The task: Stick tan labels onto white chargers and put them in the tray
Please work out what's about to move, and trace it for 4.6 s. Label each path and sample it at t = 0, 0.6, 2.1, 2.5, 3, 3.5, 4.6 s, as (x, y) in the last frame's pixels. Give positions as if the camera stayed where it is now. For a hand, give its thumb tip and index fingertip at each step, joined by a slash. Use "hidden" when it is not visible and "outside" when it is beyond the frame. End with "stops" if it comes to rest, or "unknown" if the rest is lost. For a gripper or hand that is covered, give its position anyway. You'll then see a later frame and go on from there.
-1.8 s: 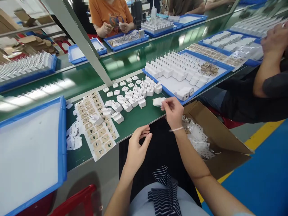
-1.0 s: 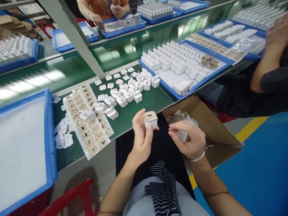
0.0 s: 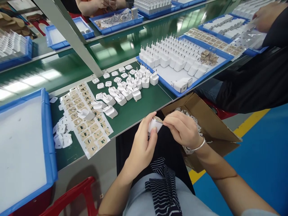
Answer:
white charger: (155, 125) (158, 127) (193, 76) stops
left hand: (155, 128)/(157, 113) (157, 132)/(161, 116) (196, 73)/(194, 76) (195, 72)/(191, 71) (188, 79)/(185, 71) (191, 77)/(184, 74) (89, 146)/(93, 140)
right hand: (167, 123)/(161, 127) (166, 120)/(169, 127) (175, 141)/(176, 140) (176, 141)/(178, 139) (177, 138)/(179, 136) unknown

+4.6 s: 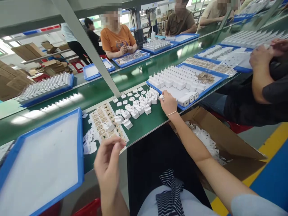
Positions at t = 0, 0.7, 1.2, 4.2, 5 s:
white charger: (162, 97) (179, 129) (187, 135) (200, 88) (199, 90)
left hand: (121, 143)/(123, 139) (180, 136)/(178, 125) (181, 141)/(190, 130) (202, 83)/(199, 86) (172, 127)/(176, 128)
right hand: (162, 100)/(162, 96) (187, 128)/(187, 131) (191, 132)/(192, 136) (192, 143)/(193, 140) (204, 81)/(204, 81)

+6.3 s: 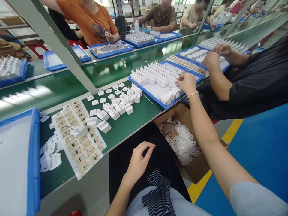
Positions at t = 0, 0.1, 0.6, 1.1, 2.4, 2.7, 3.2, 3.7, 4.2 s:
white charger: hidden hidden hidden (173, 80) (154, 135) (156, 135) (158, 134) (163, 137) (170, 140)
tan label backing: hidden hidden hidden hidden (155, 131) (156, 132) (159, 130) (166, 133) (170, 132)
left hand: (153, 148)/(156, 149) (153, 147)/(156, 149) (157, 146)/(160, 148) (155, 147)/(159, 149) (156, 136)/(154, 124) (157, 137)/(156, 124) (160, 133)/(154, 127) (166, 136)/(160, 132) (169, 145)/(166, 135)
right hand: (176, 84)/(176, 82) (177, 83)/(177, 82) (172, 79)/(172, 78) (171, 77)/(173, 78) (165, 136)/(163, 131) (165, 136)/(162, 137) (165, 132)/(166, 135) (170, 133)/(174, 136) (172, 127)/(175, 131)

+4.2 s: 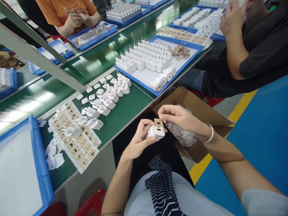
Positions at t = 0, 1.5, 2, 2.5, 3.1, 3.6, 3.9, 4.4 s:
white charger: (156, 132) (176, 64) (176, 68) stops
white charger: hidden hidden hidden hidden (121, 88) (124, 130) (128, 132) (132, 137)
tan label backing: hidden hidden hidden hidden hidden (125, 126) (134, 130) (140, 134)
left hand: (156, 137)/(154, 127) (174, 62)/(178, 65) (162, 60)/(163, 59) (152, 46)/(160, 38) (67, 124)/(76, 111) (127, 133)/(118, 117) (139, 135)/(128, 125) (142, 138)/(136, 130)
right hand: (160, 118)/(164, 120) (173, 133)/(174, 132) (172, 132)/(174, 130) (172, 133)/(174, 131) (124, 92)/(121, 79) (134, 135)/(139, 128) (144, 126)/(144, 129) (144, 127)/(146, 131)

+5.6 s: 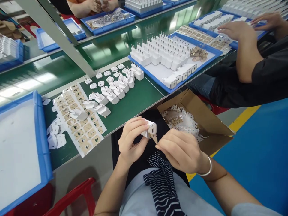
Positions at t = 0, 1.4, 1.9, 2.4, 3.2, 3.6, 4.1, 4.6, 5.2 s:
white charger: (149, 128) (171, 69) (169, 72) stops
white charger: hidden hidden hidden hidden (119, 92) (155, 116) (158, 117) (155, 117) (158, 120)
left hand: (149, 132)/(151, 128) (167, 78)/(170, 68) (161, 76)/(171, 64) (144, 56)/(150, 47) (123, 93)/(126, 94) (148, 110)/(146, 110) (161, 122)/(159, 111) (159, 122)/(156, 111) (161, 123)/(160, 113)
right hand: (159, 149)/(156, 151) (183, 131)/(184, 130) unknown

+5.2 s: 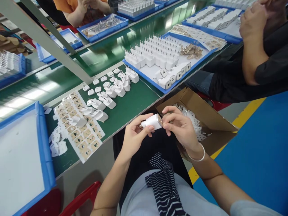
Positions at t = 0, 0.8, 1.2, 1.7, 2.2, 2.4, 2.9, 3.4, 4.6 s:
white charger: (153, 123) (148, 58) (166, 53) (165, 69) stops
left hand: (156, 126)/(154, 116) (152, 65)/(147, 56) (162, 62)/(165, 53) (163, 66)/(166, 66) (163, 68)/(163, 65) (160, 72)/(158, 69) (160, 74)/(157, 73) (157, 77)/(157, 73) (164, 68)/(165, 66)
right hand: (162, 126)/(163, 127) (174, 117)/(172, 118) (172, 126)/(171, 126) stops

